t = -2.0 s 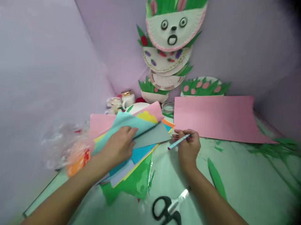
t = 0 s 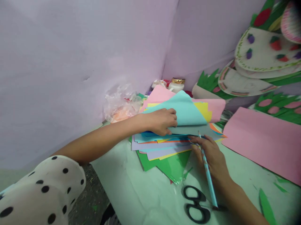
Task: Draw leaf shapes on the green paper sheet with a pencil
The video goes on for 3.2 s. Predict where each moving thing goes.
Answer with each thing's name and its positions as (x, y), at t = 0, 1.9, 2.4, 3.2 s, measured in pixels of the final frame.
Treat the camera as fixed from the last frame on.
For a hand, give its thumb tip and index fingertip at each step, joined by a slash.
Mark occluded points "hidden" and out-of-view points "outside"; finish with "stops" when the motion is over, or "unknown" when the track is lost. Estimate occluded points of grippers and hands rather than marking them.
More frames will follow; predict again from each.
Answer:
light blue pencil: (208, 171) (240, 157) (165, 134) (182, 130)
stack of colored paper sheets: (179, 122) (181, 142) (188, 134) (188, 134)
yellow paper sheet: hidden (161, 123) (154, 131) (158, 141)
left hand: (169, 134)/(171, 131) (162, 136)/(163, 138) (144, 119)/(148, 118) (144, 117)/(145, 119)
right hand: (193, 146)/(189, 143) (219, 151)/(218, 142) (163, 122)/(159, 120) (181, 118)/(176, 116)

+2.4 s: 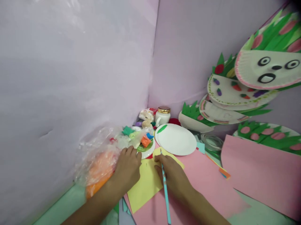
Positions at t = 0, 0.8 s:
light blue pencil: (165, 186) (185, 177)
yellow paper sheet: (150, 179) (157, 197)
right hand: (159, 166)/(154, 163) (179, 159)/(173, 156)

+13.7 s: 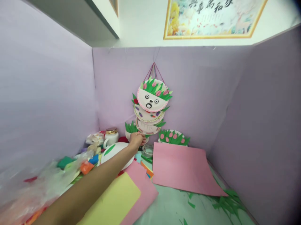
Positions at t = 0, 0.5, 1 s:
left hand: (145, 131)/(144, 132) (143, 104)/(142, 106) (146, 102)/(147, 105)

